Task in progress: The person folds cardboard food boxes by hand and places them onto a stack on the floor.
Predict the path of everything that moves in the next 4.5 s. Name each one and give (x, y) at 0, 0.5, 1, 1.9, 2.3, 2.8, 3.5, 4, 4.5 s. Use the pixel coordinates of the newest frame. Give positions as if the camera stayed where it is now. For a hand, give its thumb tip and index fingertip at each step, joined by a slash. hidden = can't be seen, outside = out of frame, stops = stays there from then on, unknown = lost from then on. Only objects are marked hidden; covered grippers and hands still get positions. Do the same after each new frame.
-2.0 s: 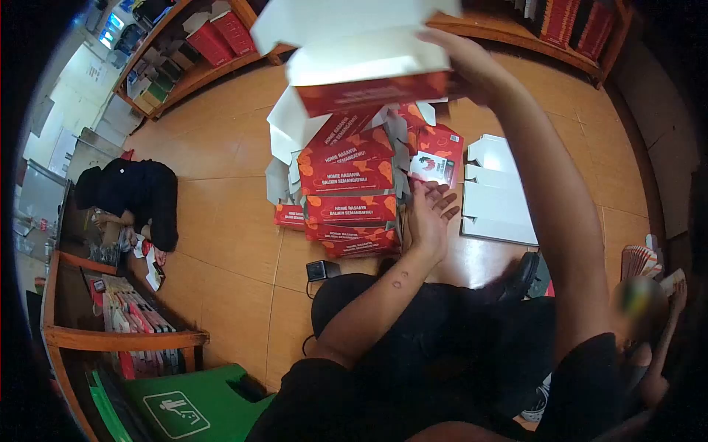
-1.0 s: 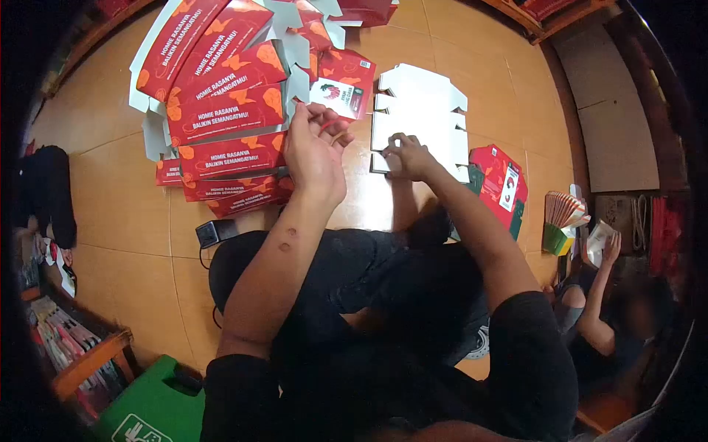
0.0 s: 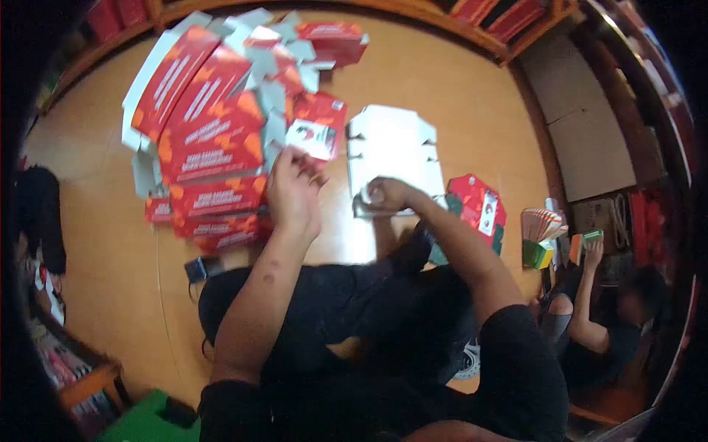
red and green cardboard food box: (395, 158) (431, 128) (447, 234) (454, 240) (462, 192) (440, 170) (429, 194) (440, 196) (446, 202)
left hand: (288, 149)/(298, 154) (372, 186)/(370, 143) (393, 216)/(391, 221) (392, 211)/(400, 221) (390, 191)/(394, 170) (364, 176)/(337, 137) (367, 183)/(357, 180) (374, 188)/(366, 186) (373, 192)/(372, 193)
right hand: (369, 210)/(372, 196) (438, 165)/(439, 157) (455, 164)/(436, 169) (406, 198)/(404, 197) (443, 170)/(440, 175) (431, 168)/(427, 174) (405, 186)/(403, 189) (406, 192)/(405, 191) (401, 197)/(401, 197)

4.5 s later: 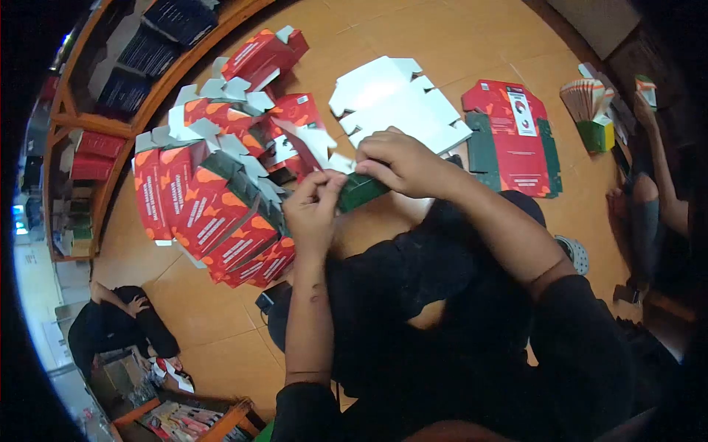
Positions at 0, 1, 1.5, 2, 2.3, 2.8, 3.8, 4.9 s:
red and green cardboard food box: (345, 177) (345, 148) (387, 207) (392, 182) (400, 201) (398, 204) (388, 189) (347, 143)
left hand: (339, 177)/(340, 178) (279, 174)/(296, 178) (388, 208)/(380, 186) (364, 191)/(370, 192) (386, 202)/(371, 203) (386, 203)/(375, 199) (380, 186)/(376, 195) (323, 172)/(322, 189)
right hand: (361, 170)/(368, 166) (402, 144)/(409, 135) (385, 197)/(388, 189) (411, 187)/(411, 178) (400, 201)/(407, 197) (403, 191)/(389, 187) (375, 151)/(367, 139) (382, 112)/(378, 107)

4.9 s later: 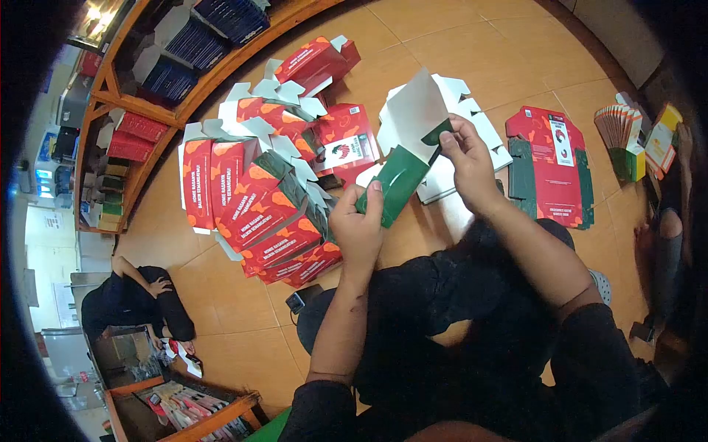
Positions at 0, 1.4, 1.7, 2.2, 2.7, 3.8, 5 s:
red and green cardboard food box: (407, 160) (413, 157) (416, 175) (425, 185) (396, 145) (379, 66) (379, 66)
red and green cardboard food box: (462, 122) (462, 122) (462, 122) (462, 122) (462, 122) (462, 122) (419, 154)
left hand: (378, 185)/(375, 200) (359, 187)/(344, 157) (357, 184)/(355, 170) (363, 185)/(370, 173) (331, 176)/(350, 162) (345, 177)/(358, 167) (343, 176)/(359, 168)
right hand: (438, 134)/(434, 128) (464, 115)/(452, 113) (448, 128)/(437, 133) (451, 127)/(438, 127) (442, 149)/(439, 145) (435, 201)/(412, 176) (441, 217)/(424, 198)

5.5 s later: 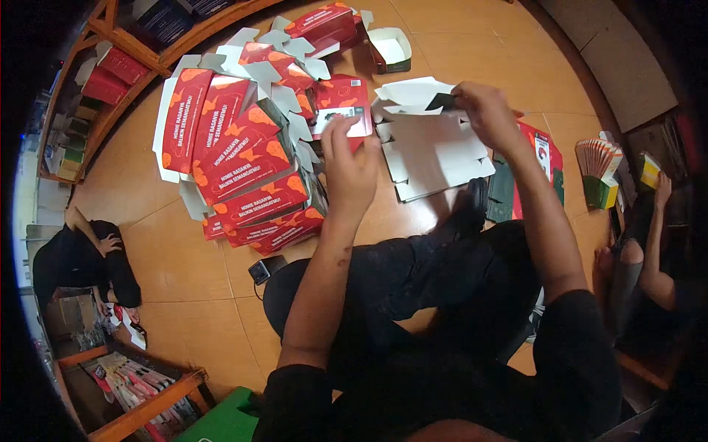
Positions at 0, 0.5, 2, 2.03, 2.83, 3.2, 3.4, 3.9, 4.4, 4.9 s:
red and green cardboard food box: (423, 97) (468, 146) (520, 168) (509, 165) (455, 133) (469, 117) (464, 131) (471, 131) (497, 136) (491, 151)
left hand: (366, 134)/(354, 120) (427, 176)/(430, 163) (417, 172)/(423, 175) (405, 163)/(408, 162) (392, 153)/(377, 146) (411, 164)/(407, 162) (400, 157)/(396, 159) (403, 160)/(394, 160) (405, 158)/(400, 161) (415, 181)/(412, 156)
right hand: (460, 102)/(455, 98) (453, 98)/(449, 93) (440, 149)/(443, 144) (445, 139)/(449, 136) (437, 139)/(445, 140) (425, 152)/(433, 151) (427, 149)/(434, 148) (428, 153)/(433, 153) (427, 162)/(431, 162) (436, 159)/(441, 162)

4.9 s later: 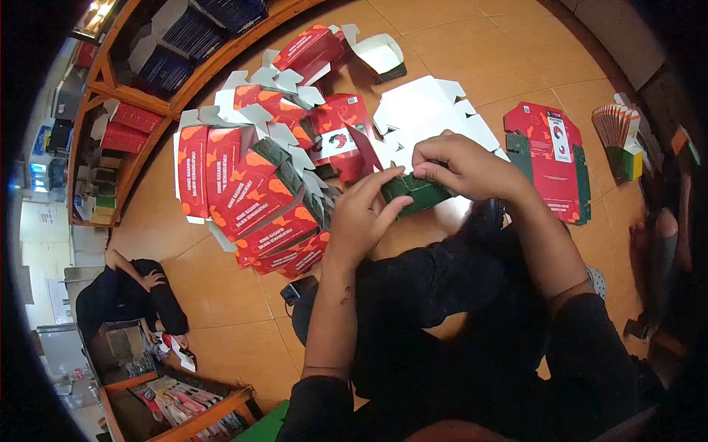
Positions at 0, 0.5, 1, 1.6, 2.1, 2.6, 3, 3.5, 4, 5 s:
red and green cardboard food box: (404, 182) (394, 191) (392, 186) (402, 194) (414, 168) (441, 180) (423, 202) (429, 209) (427, 210) (397, 143)
left hand: (404, 198)/(396, 173) (399, 194)/(401, 187) (391, 193)/(394, 169) (404, 193)/(407, 175) (330, 169)/(352, 181) (387, 180)/(379, 155) (391, 184)/(391, 184) (411, 194)/(398, 183) (404, 194)/(405, 191) (370, 181)/(363, 200)
right hand: (419, 173)/(428, 173) (413, 184)/(419, 180) (410, 172)/(418, 170) (412, 177)/(420, 176) (467, 115)/(466, 107) (449, 159)/(448, 147) (447, 202)/(452, 196) (433, 195)/(442, 191) (434, 196)/(441, 193) (429, 134)/(415, 115)

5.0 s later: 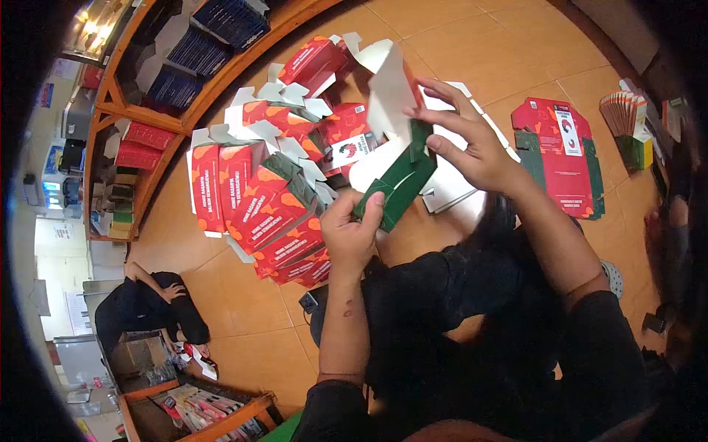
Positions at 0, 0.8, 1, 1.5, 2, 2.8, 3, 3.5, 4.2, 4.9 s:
red and green cardboard food box: (396, 155) (379, 165) (366, 133) (357, 200) (368, 172) (381, 63) stops
red and green cardboard food box: (465, 155) (465, 155) (465, 155) (465, 155) (465, 155) (465, 155) (465, 155) (427, 166) (448, 83) (393, 212)
left hand: (376, 192)/(371, 210) (398, 195)/(391, 199) (412, 193)/(404, 184) (348, 191)/(361, 159) (347, 181)/(361, 172) (345, 184)/(356, 174) (343, 184)/(354, 174) (339, 184)/(350, 175) (336, 181)/(337, 172) (394, 190)/(402, 201)
right hand: (429, 142)/(414, 124) (414, 172)/(406, 161) (418, 149)/(412, 137) (459, 107)/(433, 106) (453, 158)/(446, 144) (438, 202)/(428, 191) (435, 199)/(427, 190) (433, 232)/(424, 214) (482, 58)/(483, 55) (429, 114)/(427, 129)

